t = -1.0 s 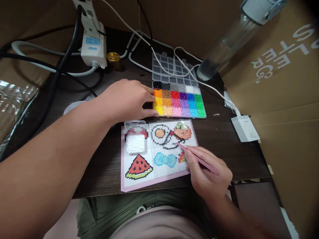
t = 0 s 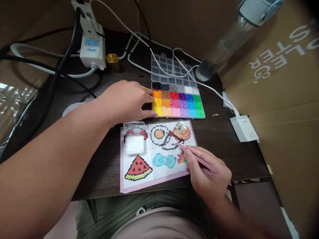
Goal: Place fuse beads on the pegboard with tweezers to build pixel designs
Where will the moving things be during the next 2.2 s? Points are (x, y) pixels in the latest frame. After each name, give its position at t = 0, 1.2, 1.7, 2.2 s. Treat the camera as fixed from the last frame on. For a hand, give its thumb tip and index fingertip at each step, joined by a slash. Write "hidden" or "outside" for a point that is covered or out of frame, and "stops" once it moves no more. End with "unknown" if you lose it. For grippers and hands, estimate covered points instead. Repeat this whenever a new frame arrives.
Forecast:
pink tweezers: (198, 159) (197, 158) (198, 158) (200, 166)

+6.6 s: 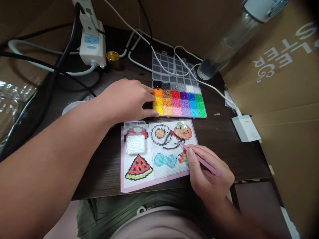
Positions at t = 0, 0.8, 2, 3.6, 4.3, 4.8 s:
pink tweezers: (200, 159) (200, 155) (200, 156) (213, 147) (210, 136) (214, 152)
right hand: (189, 150)/(180, 152) (190, 146)/(182, 150) (189, 146)/(180, 149) (201, 135)/(197, 137) (201, 126)/(195, 134) (202, 143)/(197, 145)

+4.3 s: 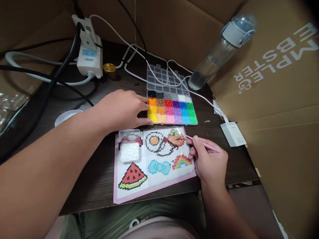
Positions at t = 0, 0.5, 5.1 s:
pink tweezers: (202, 143) (206, 158) (201, 139)
right hand: (193, 134)/(188, 140) (194, 149)/(190, 151) (187, 133)/(191, 133)

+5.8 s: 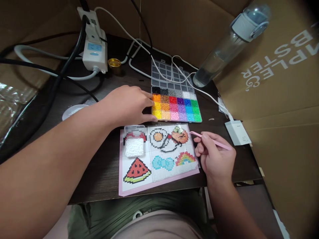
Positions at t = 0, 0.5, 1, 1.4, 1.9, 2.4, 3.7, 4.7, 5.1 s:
pink tweezers: (211, 141) (199, 157) (199, 156) (199, 156) (199, 156) (210, 146) (202, 150) (205, 139) (203, 141)
right hand: (199, 132)/(200, 134) (188, 151)/(183, 149) (187, 151)/(185, 149) (186, 151)/(184, 149) (186, 151)/(184, 149) (195, 139)/(196, 140) (188, 145)/(187, 146) (188, 144)/(190, 146) (185, 145)/(186, 148)

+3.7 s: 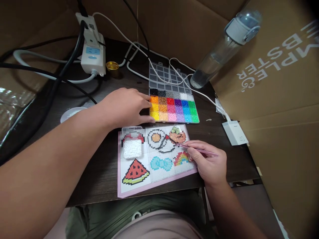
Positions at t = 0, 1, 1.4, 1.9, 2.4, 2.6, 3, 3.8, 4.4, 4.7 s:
pink tweezers: (199, 150) (202, 140) (200, 141) (198, 142) (200, 128) (197, 127) (199, 123) (201, 123) (202, 143) (200, 142)
right hand: (186, 146)/(184, 147) (185, 145)/(188, 147) (183, 146)/(184, 148) (182, 146)/(185, 150) (185, 128)/(185, 130) (184, 126)/(183, 129) (190, 121)/(188, 127) (192, 117)/(190, 128) (187, 148)/(187, 147) (184, 144)/(183, 146)

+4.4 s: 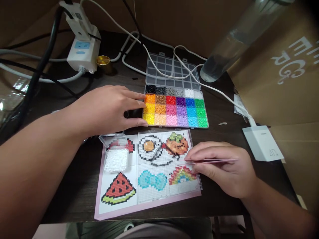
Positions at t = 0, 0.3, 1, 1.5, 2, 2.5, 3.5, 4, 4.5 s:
pink tweezers: (208, 161) (206, 157) (202, 153) (213, 142) (211, 137) (204, 153) (204, 151) (208, 138) (205, 152)
right hand: (187, 163)/(186, 165) (185, 157)/(182, 161) (182, 154)/(182, 156) (191, 140)/(193, 143) (192, 136)/(191, 137) (184, 155)/(184, 156) (184, 153)/(184, 156) (187, 139)/(191, 138) (185, 156)/(186, 157)

